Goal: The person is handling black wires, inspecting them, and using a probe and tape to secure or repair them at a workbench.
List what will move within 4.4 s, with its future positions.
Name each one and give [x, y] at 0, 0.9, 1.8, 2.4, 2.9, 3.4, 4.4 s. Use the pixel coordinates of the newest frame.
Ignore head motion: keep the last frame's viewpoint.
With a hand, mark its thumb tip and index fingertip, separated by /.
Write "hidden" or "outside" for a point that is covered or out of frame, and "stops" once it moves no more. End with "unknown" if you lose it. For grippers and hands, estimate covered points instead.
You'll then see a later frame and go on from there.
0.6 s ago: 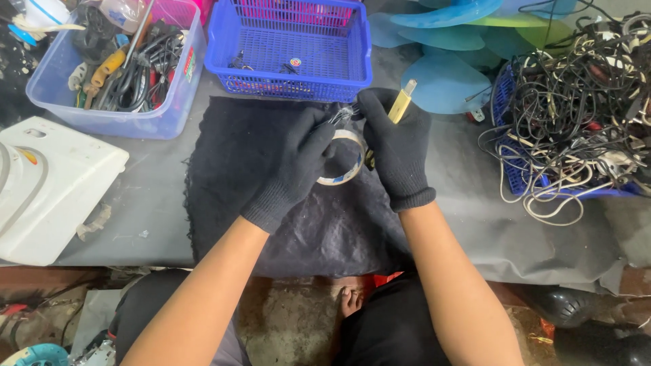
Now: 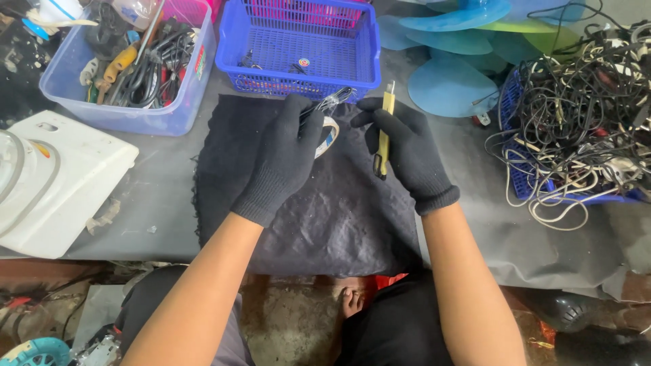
small black wire bundle: [330, 103] [317, 106] [318, 108] [326, 113] [332, 114] [334, 110] [377, 114]
roll of clear tape: [324, 136] [311, 136] [309, 137] [315, 141] [320, 139] [323, 145] [364, 149]
yellow utility knife: [384, 132] [357, 126] [357, 123] [343, 131] [360, 132] [355, 128] [421, 136]
left hand: [320, 115]/[316, 116] [308, 115]/[305, 114] [305, 117]/[303, 118] [312, 119]/[310, 124] [318, 120]/[310, 125] [321, 117]/[316, 122] [369, 126]/[363, 126]
right hand: [373, 113]/[358, 108] [356, 122]/[351, 140] [359, 136]/[358, 117] [350, 149]/[346, 127] [362, 155]/[362, 125] [360, 152]/[358, 120] [422, 138]/[429, 124]

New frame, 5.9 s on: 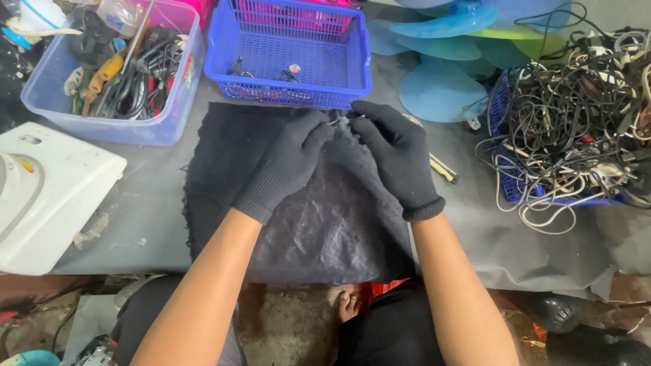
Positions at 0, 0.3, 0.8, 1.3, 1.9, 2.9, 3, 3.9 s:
small black wire bundle: [342, 122] [334, 122] [331, 117] [325, 131] [329, 128] [332, 125] [326, 126] [244, 51]
left hand: [333, 127]/[326, 137] [324, 113]/[329, 118] [333, 122]/[325, 126] [336, 140]/[325, 127] [339, 136]/[328, 122] [332, 133]/[332, 117] [332, 131]/[325, 121] [249, 108]/[212, 57]
right hand: [354, 121]/[355, 105] [339, 118]/[340, 118] [338, 117]/[335, 120] [336, 116]/[333, 118] [323, 127]/[330, 119] [345, 129]/[340, 114] [336, 131]/[330, 118] [256, 55]/[256, 50]

